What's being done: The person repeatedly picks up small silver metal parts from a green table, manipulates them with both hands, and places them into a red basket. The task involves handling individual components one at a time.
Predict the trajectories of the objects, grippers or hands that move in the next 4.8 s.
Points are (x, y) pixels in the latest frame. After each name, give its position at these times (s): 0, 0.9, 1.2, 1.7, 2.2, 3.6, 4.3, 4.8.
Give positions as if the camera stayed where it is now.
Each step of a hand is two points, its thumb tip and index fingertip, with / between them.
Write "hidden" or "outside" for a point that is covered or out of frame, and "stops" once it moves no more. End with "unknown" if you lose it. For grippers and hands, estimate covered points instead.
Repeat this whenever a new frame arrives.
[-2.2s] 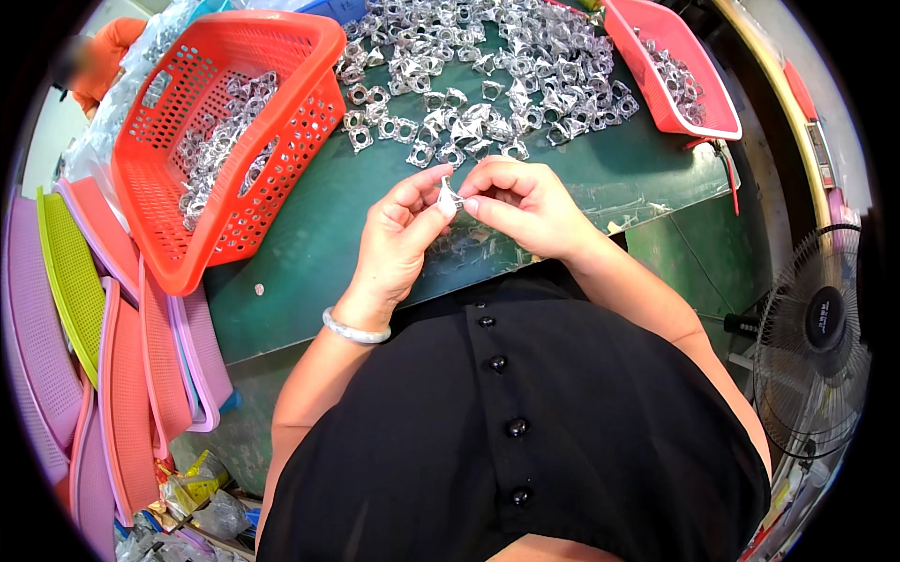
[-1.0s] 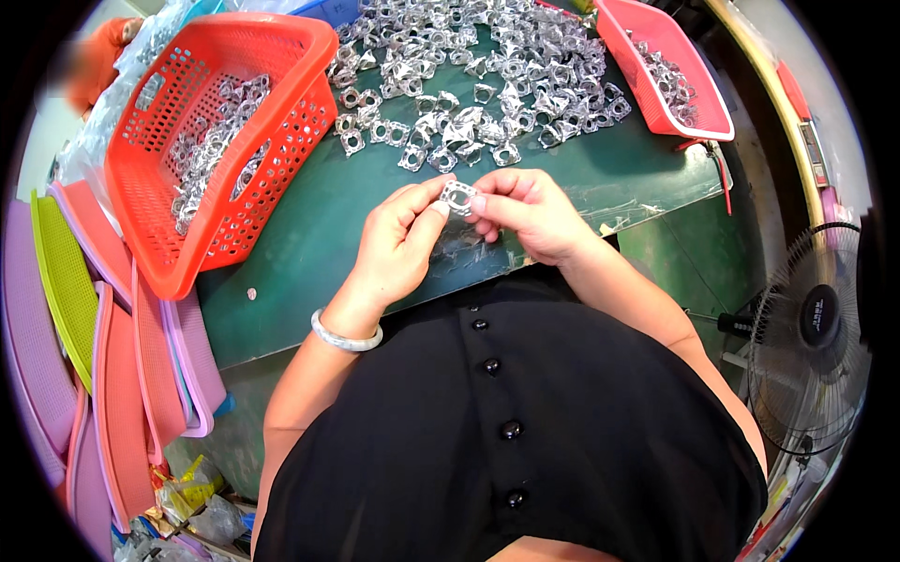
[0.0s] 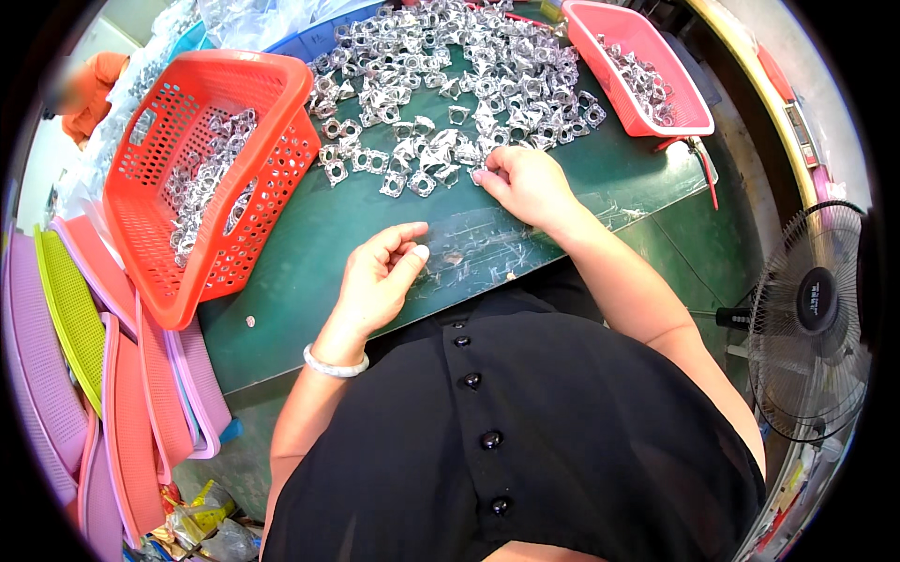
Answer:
small silver metal part: (481, 174) (428, 215) (429, 218) (431, 221) (430, 222) (405, 266) (392, 258) (400, 268)
small silver metal part: (447, 174) (447, 174) (447, 174) (447, 174) (447, 174) (435, 202) (424, 224) (421, 216)
left hand: (424, 252)/(424, 231) (428, 237)/(420, 198) (434, 239)/(422, 195) (432, 243)/(423, 199) (435, 241)/(427, 201) (413, 226)/(428, 216) (432, 241)/(426, 204) (413, 230)/(421, 208)
right hand: (481, 179)/(492, 173) (445, 226)/(426, 215) (455, 228)/(434, 208) (454, 231)/(434, 207) (453, 231)/(437, 202) (458, 196)/(457, 191) (449, 231)/(437, 209) (451, 231)/(442, 218)

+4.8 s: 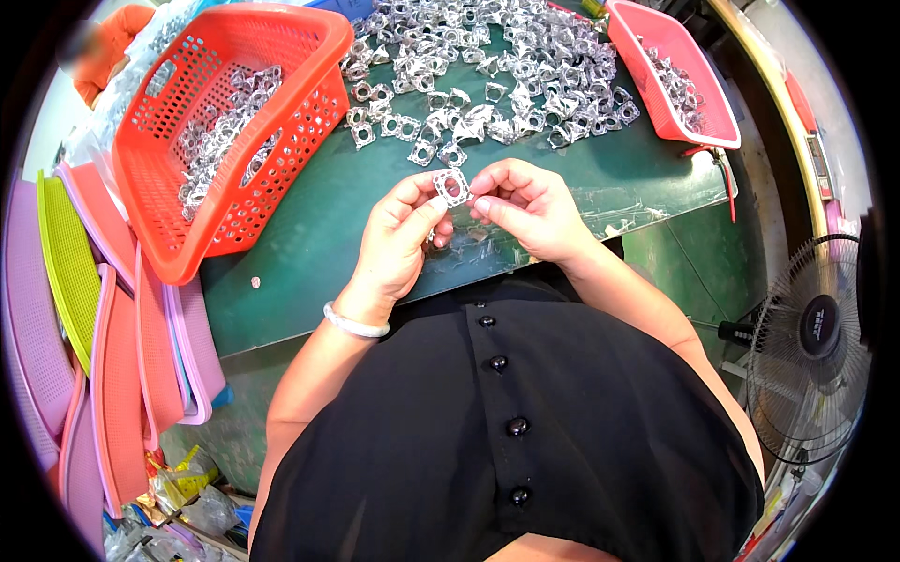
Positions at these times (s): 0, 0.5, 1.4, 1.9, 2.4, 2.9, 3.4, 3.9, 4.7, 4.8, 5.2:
small silver metal part: (429, 236) (432, 235) (433, 237) (417, 222) (397, 204) hidden hidden hidden hidden hidden hidden
small silver metal part: (451, 187) (454, 189) (457, 194) (454, 198) (411, 186) hidden hidden hidden hidden hidden hidden
small silver metal part: (451, 155) (451, 155) (451, 155) (451, 155) (451, 155) (455, 163) (452, 177) (448, 194) (455, 193) (456, 194) (449, 198)
left hand: (441, 200)/(452, 180) (441, 200)/(456, 178) (442, 202)/(455, 173) (454, 205)/(453, 163) (421, 198)/(405, 139) (256, 133)/(245, 106) (452, 196)/(448, 179) (452, 215)/(443, 153) (461, 218)/(441, 145) (460, 219)/(439, 146) (448, 207)/(452, 174)
right hand: (481, 205)/(473, 191) (478, 204)/(478, 192) (478, 206)/(479, 186) (485, 204)/(484, 192) (478, 172)/(472, 149) (465, 165)/(457, 154) (465, 209)/(460, 197) (473, 207)/(461, 187) (478, 206)/(467, 186) (479, 206)/(468, 186) (475, 211)/(467, 193)

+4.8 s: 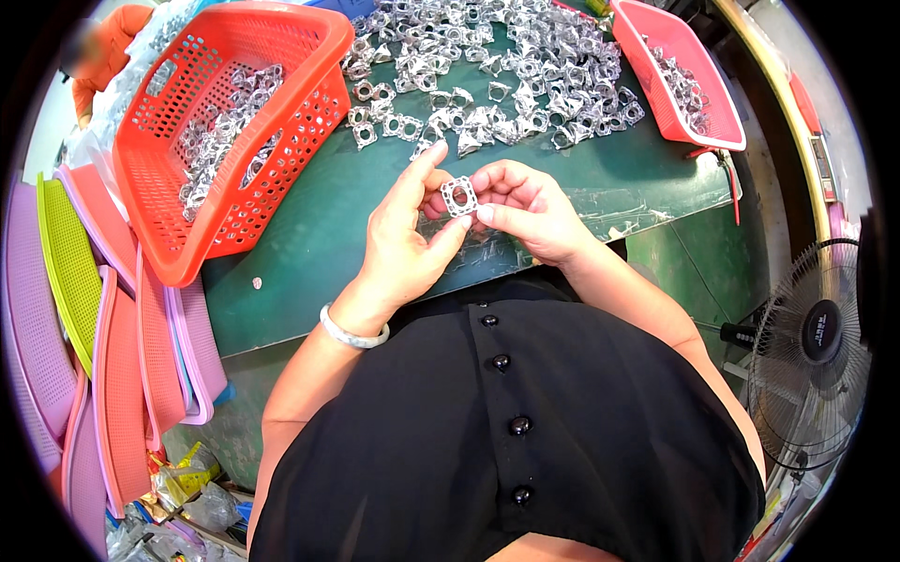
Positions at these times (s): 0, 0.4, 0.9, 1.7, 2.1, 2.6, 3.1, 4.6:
small silver metal part: (458, 197) (452, 201) (424, 216) (430, 238) (429, 240) (431, 242) (440, 244) (433, 224)
small silver metal part: (468, 142) (468, 142) (468, 141) (455, 185) (451, 184) (461, 188) (507, 154) hidden
left hand: (462, 220)/(441, 147) (451, 208)/(454, 175) (404, 217)/(439, 163) (440, 195)/(452, 188) (439, 194)/(451, 188) (431, 188)/(457, 196) (441, 201)/(460, 206) (469, 215)/(470, 185)
right hand: (482, 208)/(470, 187) (478, 213)/(469, 195) (481, 156)/(478, 139) (465, 182)/(465, 177) (480, 193)/(465, 170) (479, 196)/(461, 181) (531, 159)/(517, 145) (489, 217)/(482, 188)

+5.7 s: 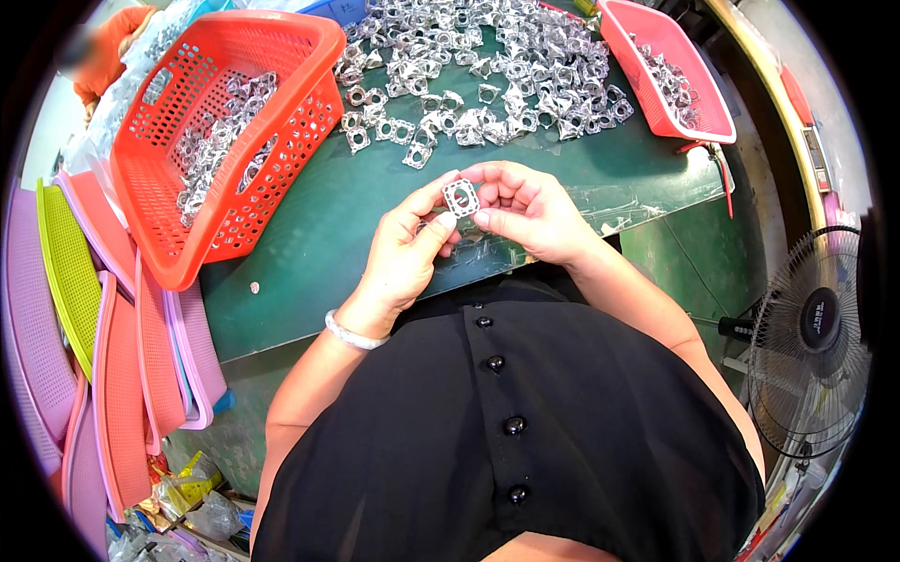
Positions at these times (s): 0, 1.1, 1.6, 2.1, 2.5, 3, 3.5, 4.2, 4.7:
small silver metal part: (461, 198) (462, 201) (450, 209) (450, 216) (450, 220) (450, 226) (453, 230) (448, 224) (453, 223)
left hand: (452, 216)/(457, 176) (449, 212)/(456, 184) (434, 194)/(437, 175) (439, 198)/(448, 177) (442, 202)/(451, 181) (445, 205)/(462, 196) (450, 208)/(465, 201) (443, 198)/(455, 181) (443, 203)/(456, 182)
right hand: (477, 217)/(461, 179) (478, 219)/(470, 194) (471, 231)/(455, 217) (472, 226)/(461, 220) (473, 224)/(463, 225) (469, 227)/(471, 231) stops

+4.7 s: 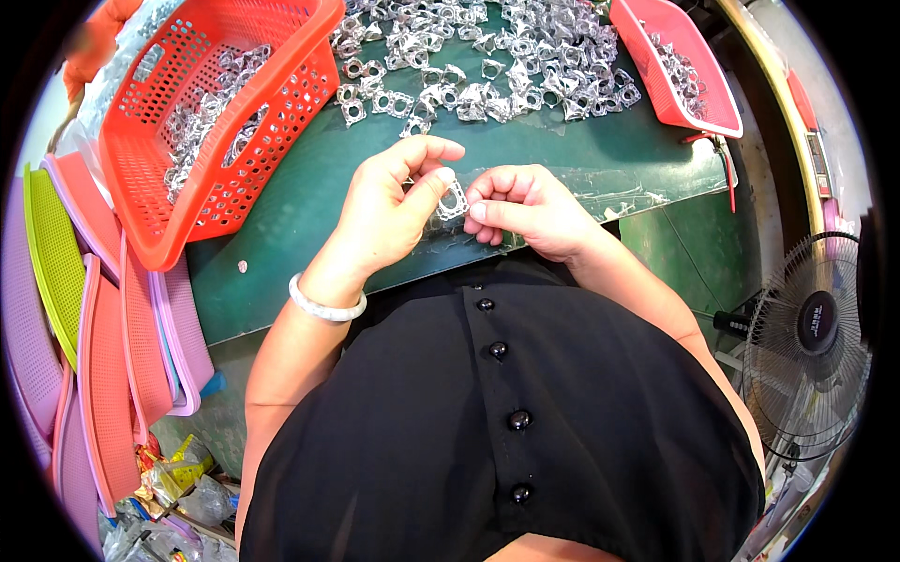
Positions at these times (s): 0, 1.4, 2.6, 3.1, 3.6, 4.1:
small silver metal part: (451, 200) (454, 200) (445, 212) (447, 252) (216, 186) hidden
left hand: (442, 178)/(457, 157) (445, 177)/(457, 156) (435, 213)/(455, 214) (454, 277)/(458, 230) (202, 161)/(208, 130) (156, 93)/(159, 81)
right hand: (474, 206)/(468, 210) (472, 207)/(468, 210) (470, 225)/(465, 223) (486, 249)/(483, 241) (544, 264)/(544, 256) (540, 264)/(538, 252)

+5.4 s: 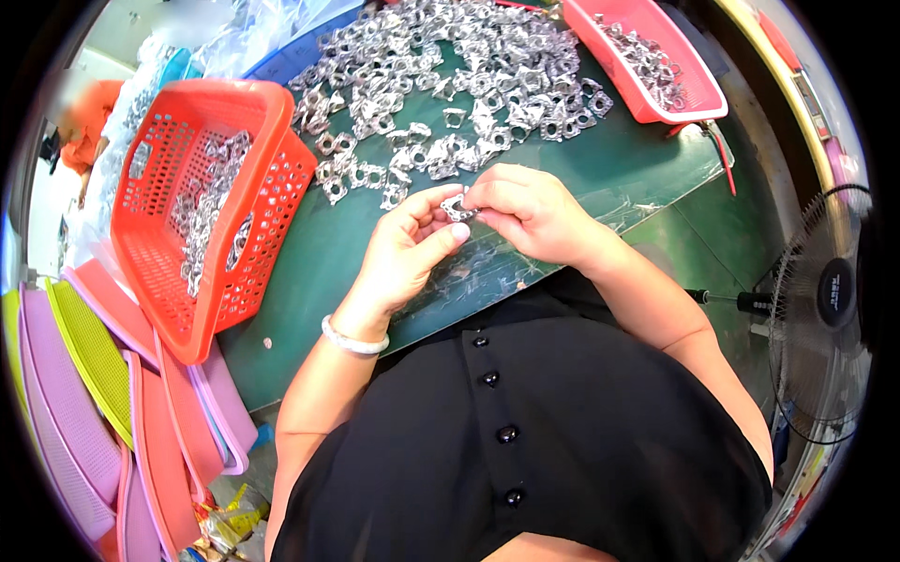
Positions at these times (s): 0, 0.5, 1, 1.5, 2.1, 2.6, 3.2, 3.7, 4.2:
small silver metal part: (457, 208) (433, 219) (419, 211) (420, 212) (418, 216) (419, 215) (425, 248) (422, 254) (420, 257)
small silver metal part: hidden (463, 162) (463, 162) (471, 162) (480, 170) (487, 181) (467, 198) (447, 219) (448, 222)
left hand: (462, 228)/(460, 189) (434, 236)/(430, 197) (389, 221)/(414, 185) (390, 224)/(414, 186) (387, 226)/(413, 187) (407, 234)/(403, 184) (414, 243)/(422, 207) (460, 240)/(451, 210) (454, 244)/(438, 206)
right hand: (484, 213)/(475, 203) (453, 232)/(444, 223) (466, 214)/(458, 201) (495, 180)/(483, 156) (499, 180)/(490, 162) (497, 187)/(490, 172) (481, 206)/(476, 179) (467, 231)/(454, 196) (468, 230)/(453, 189)

